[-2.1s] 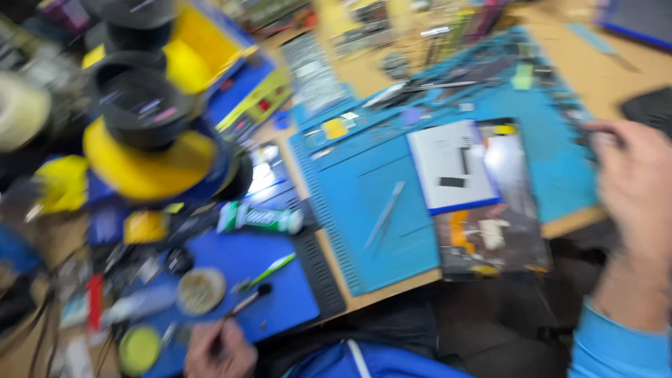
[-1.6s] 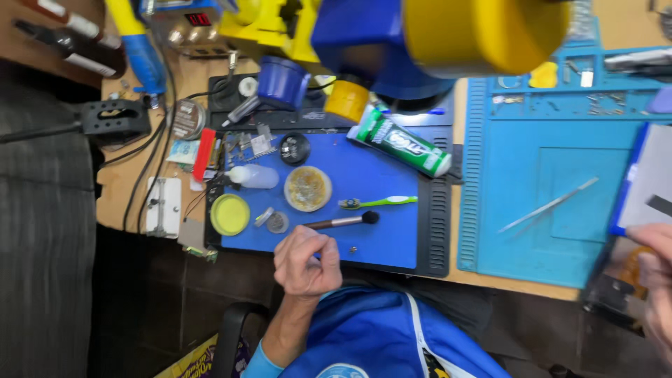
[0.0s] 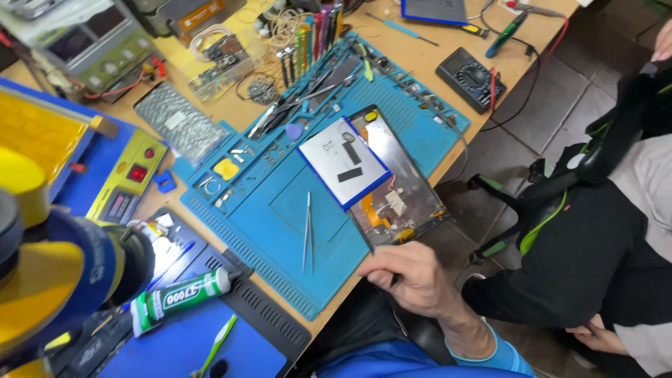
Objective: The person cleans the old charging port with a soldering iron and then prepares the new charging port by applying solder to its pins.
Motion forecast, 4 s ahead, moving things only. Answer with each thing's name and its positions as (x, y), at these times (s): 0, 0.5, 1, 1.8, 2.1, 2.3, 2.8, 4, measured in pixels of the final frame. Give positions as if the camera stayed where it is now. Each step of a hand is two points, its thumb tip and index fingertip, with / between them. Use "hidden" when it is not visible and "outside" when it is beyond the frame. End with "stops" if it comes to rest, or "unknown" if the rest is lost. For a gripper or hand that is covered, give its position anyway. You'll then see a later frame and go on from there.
dark fine-tipped tweezers: (393, 279) (463, 217) (466, 221) (293, 371) outside outside outside outside
right hand: (374, 281)/(363, 275) (447, 216)/(431, 216) (446, 219)/(432, 220) (298, 371)/(283, 364) outside outside outside outside

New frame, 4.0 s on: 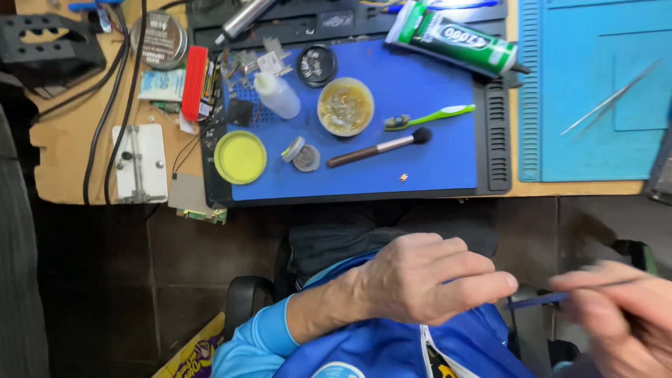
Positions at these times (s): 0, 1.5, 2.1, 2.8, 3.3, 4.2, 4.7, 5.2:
dark fine-tipped tweezers: (556, 298) (428, 196) stops
silver metal scalpel: (614, 282) (379, 204) (383, 205) (379, 209) stops
left hand: (485, 293)/(509, 290) (384, 208)/(379, 208) (384, 209)/(381, 212) (385, 207)/(382, 210) (386, 203)/(380, 206) (385, 207)/(380, 208) (384, 208)/(379, 209) (385, 201)/(380, 207)
right hand: (542, 292)/(534, 294) (436, 193)/(441, 204) stops

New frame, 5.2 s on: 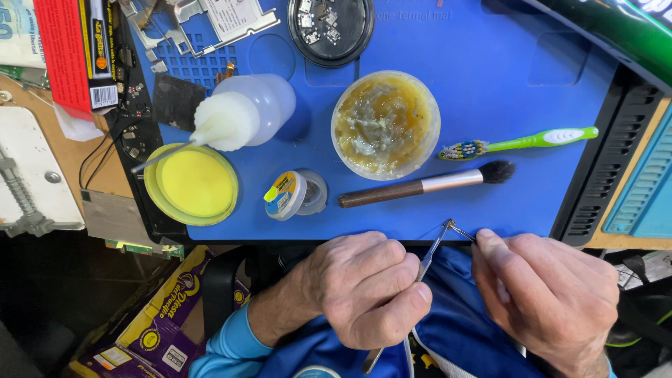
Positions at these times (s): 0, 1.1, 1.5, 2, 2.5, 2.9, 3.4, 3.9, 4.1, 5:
right hand: (479, 240)/(490, 260) (480, 238)/(490, 263) (481, 237)/(494, 264) (481, 237)/(491, 262) (483, 235)/(491, 261) (482, 237)/(492, 262) (483, 236)/(494, 266) (484, 237)/(494, 266) (485, 236)/(495, 266) (484, 236)/(499, 271)

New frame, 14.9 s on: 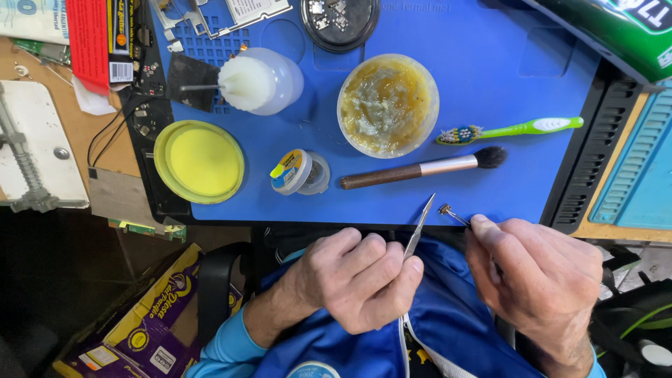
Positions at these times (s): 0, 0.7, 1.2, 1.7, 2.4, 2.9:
dark fine-tipped tweezers: (468, 225) (472, 227) (482, 231) (540, 219) (544, 214) (531, 230)
silver metal scalpel: (404, 262) (321, 281) (321, 292) (333, 287) (402, 265) (388, 274)
tiny metal charging port: (444, 209) (444, 210) (444, 205) (482, 185) stops
left hand: (410, 264)/(412, 271) (318, 284)/(326, 276) (320, 314)/(318, 296) (338, 308)/(337, 290) (418, 281)/(422, 264) (402, 285)/(410, 268)
right hand: (476, 225)/(483, 241) (483, 233)/(487, 242) (441, 229)/(475, 221) (511, 200)/(531, 203) (516, 200)/(521, 190) (517, 223)/(514, 194)

